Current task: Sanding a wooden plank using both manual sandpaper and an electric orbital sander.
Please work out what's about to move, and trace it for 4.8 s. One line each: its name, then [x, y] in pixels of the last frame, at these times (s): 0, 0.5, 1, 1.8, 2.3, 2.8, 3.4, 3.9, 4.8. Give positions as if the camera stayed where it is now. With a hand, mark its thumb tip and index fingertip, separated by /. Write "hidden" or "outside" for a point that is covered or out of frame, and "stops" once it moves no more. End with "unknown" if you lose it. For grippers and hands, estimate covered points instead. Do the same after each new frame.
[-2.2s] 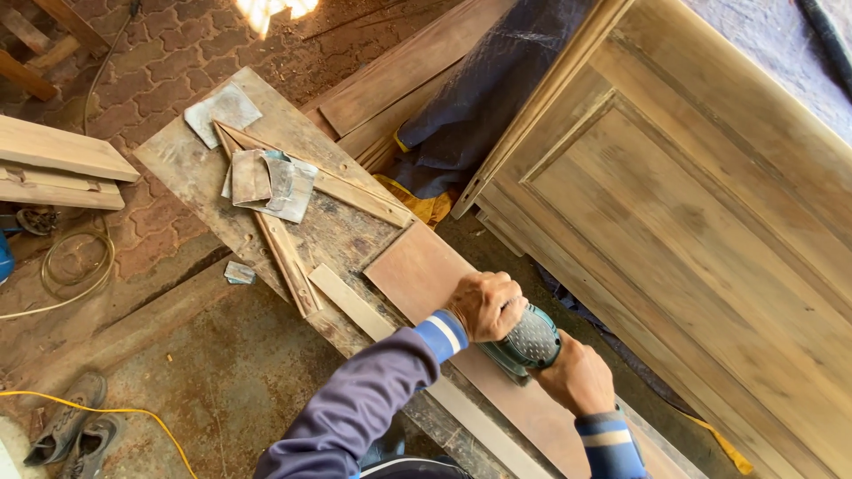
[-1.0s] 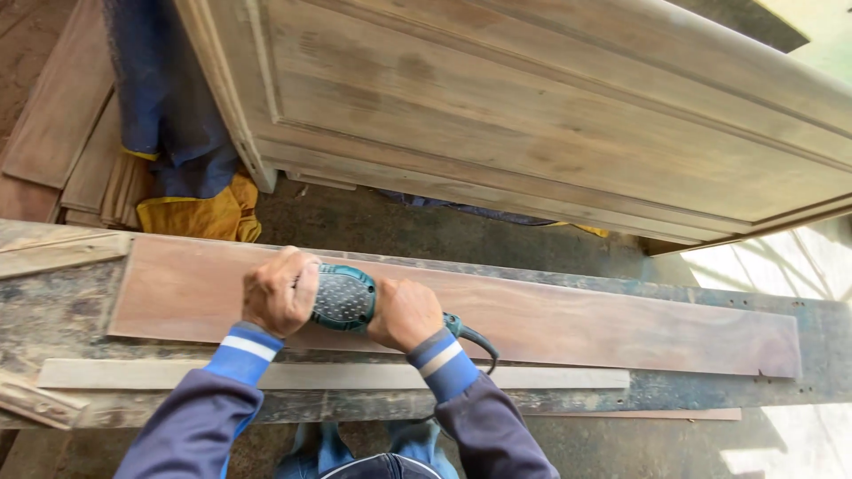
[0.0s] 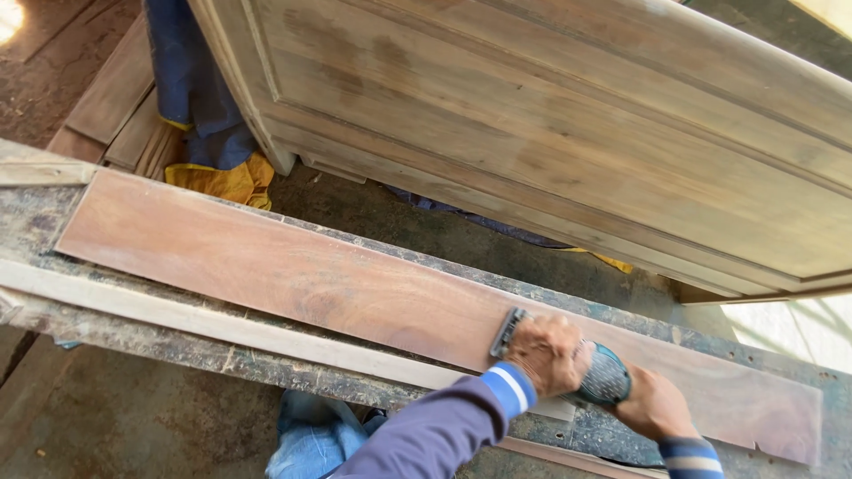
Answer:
teal electric orbital sander: [595, 373] [579, 379] [448, 329] [156, 251] [86, 233] [260, 304] [275, 308] [117, 247] [430, 334]
left hand: [582, 340]/[565, 342] [568, 357]/[551, 349] [424, 278]/[417, 295] [104, 196]/[113, 218] [30, 176]/[53, 196] [205, 249]/[217, 271] [223, 253]/[236, 276] [69, 189]/[92, 213] [321, 232]/[315, 213]
right hand: [594, 399]/[608, 379] [585, 404]/[590, 367] [462, 352]/[473, 322] [177, 275]/[199, 244] [104, 263]/[131, 229] [286, 328]/[303, 292] [299, 333]/[314, 300] [130, 277]/[146, 236] [447, 366]/[457, 330]

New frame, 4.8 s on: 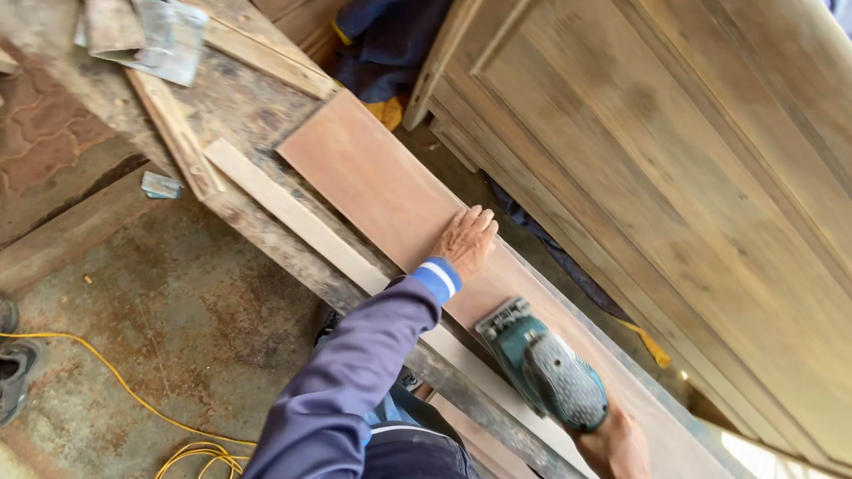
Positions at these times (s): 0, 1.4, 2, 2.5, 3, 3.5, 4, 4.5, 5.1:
teal electric orbital sander: [552, 375] [572, 421] [614, 458] [537, 371] [508, 339] [597, 441] [633, 466] [572, 376] [499, 299]
left hand: [490, 239]/[490, 217] [599, 411]/[562, 390] [635, 444]/[605, 426] [553, 343]/[521, 349] [522, 301]/[492, 309] [616, 414]/[588, 410] [663, 444]/[631, 435] [586, 339]/[562, 344] [516, 251]/[492, 256]
right hand: [566, 415]/[581, 384] [582, 447]/[588, 415] outside/[625, 451] [547, 397]/[557, 360] [516, 364]/[531, 337] [600, 469]/[604, 427] outside/[633, 449] [564, 396]/[584, 368] [508, 329]/[523, 292]

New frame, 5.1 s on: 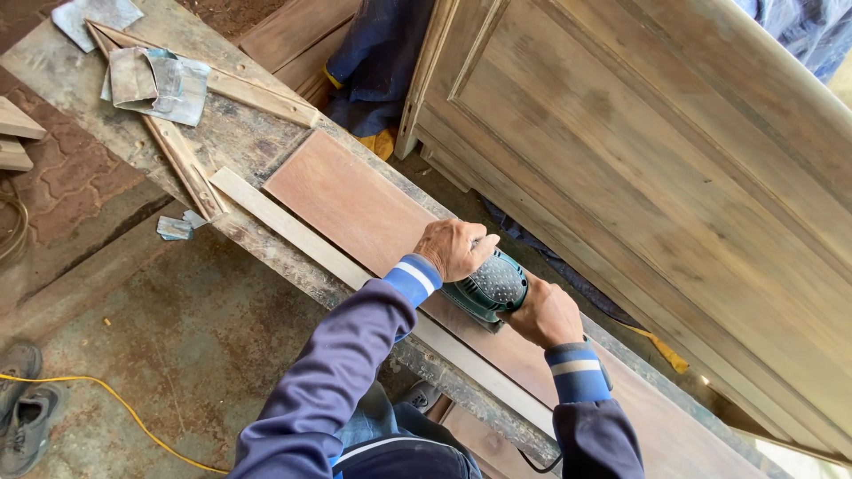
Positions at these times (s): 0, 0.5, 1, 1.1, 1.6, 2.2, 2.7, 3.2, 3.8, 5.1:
teal electric orbital sander: [489, 285] [564, 330] [616, 386] [610, 384] [534, 327] [433, 279] [504, 363] [474, 338] [561, 399] [594, 404]
left hand: [497, 238]/[478, 247] [572, 279]/[552, 288] [624, 339]/[602, 347] [618, 338]/[598, 345] [537, 284]/[529, 286] [431, 233]/[417, 249] [503, 318]/[482, 332] [474, 294]/[456, 309] [568, 358]/[551, 364] [598, 363]/[574, 374]
right hand: [499, 312]/[511, 278] [566, 355]/[581, 334] [604, 406]/[623, 374] [599, 403]/[617, 370] [532, 350]/[553, 329] [452, 306]/[469, 283] [522, 393]/[526, 353] [492, 363]/[502, 336] [569, 427]/[575, 394] [616, 433]/[616, 405]

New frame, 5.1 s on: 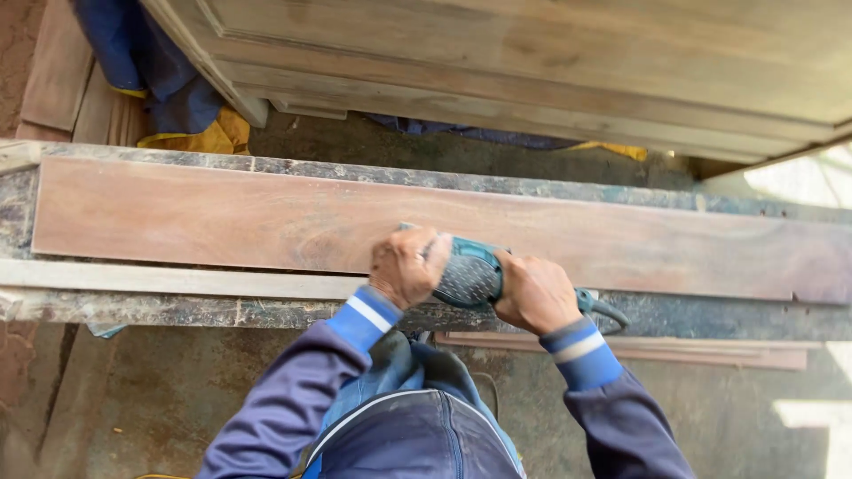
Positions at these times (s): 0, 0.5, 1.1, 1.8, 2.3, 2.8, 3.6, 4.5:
teal electric orbital sander: [466, 277] [441, 258] [616, 281] [771, 315] [672, 281] [531, 253] [716, 238] outside
left hand: [442, 237]/[430, 259] [424, 218]/[414, 234] [607, 239]/[590, 256] [790, 275]/[758, 283] [659, 248]/[644, 263] [510, 218]/[501, 235] [656, 228]/[642, 195] [558, 265]/[560, 225]
right hand: [504, 291]/[497, 264] [481, 276]/[478, 260] [636, 302]/[630, 274] [757, 337]/[762, 311] [680, 304]/[674, 264] [571, 274]/[566, 251] [751, 271]/[757, 255] outside

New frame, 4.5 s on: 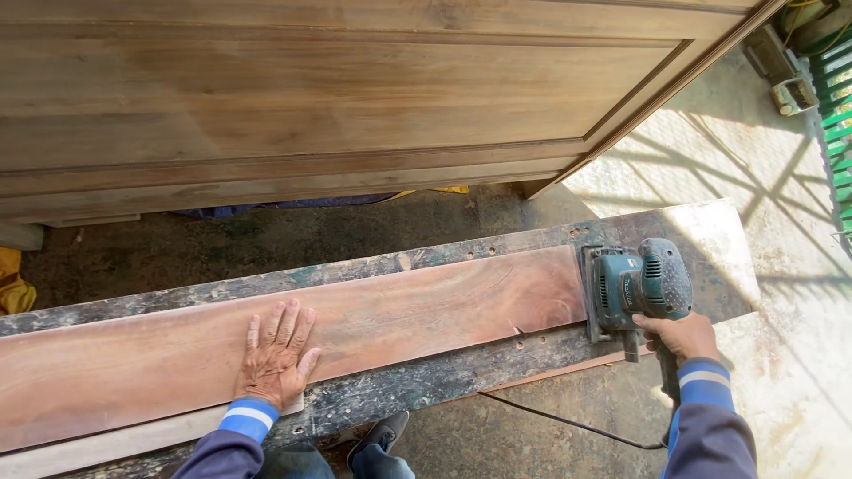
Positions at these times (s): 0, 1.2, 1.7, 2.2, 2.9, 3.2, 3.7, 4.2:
left hand: [319, 353]/[309, 310] [336, 370]/[310, 330] outside outside outside outside outside outside

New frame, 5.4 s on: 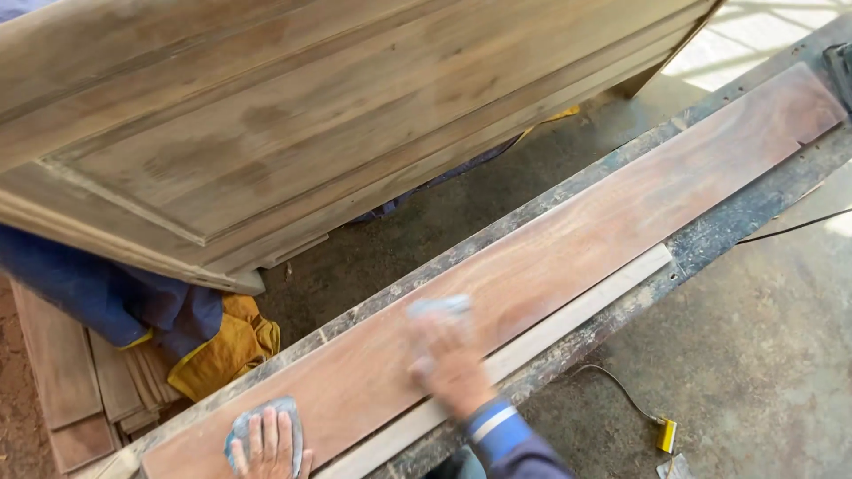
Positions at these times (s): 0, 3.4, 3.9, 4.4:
grey and blue folded sandpaper: [264, 428] hidden hidden [524, 227]
pale blue sandpaper sheet: [439, 314] [733, 65] [754, 107] [630, 143]
right hand: [421, 362]/[418, 326] [699, 80]/[710, 57] [714, 110]/[742, 89] [638, 162]/[637, 129]

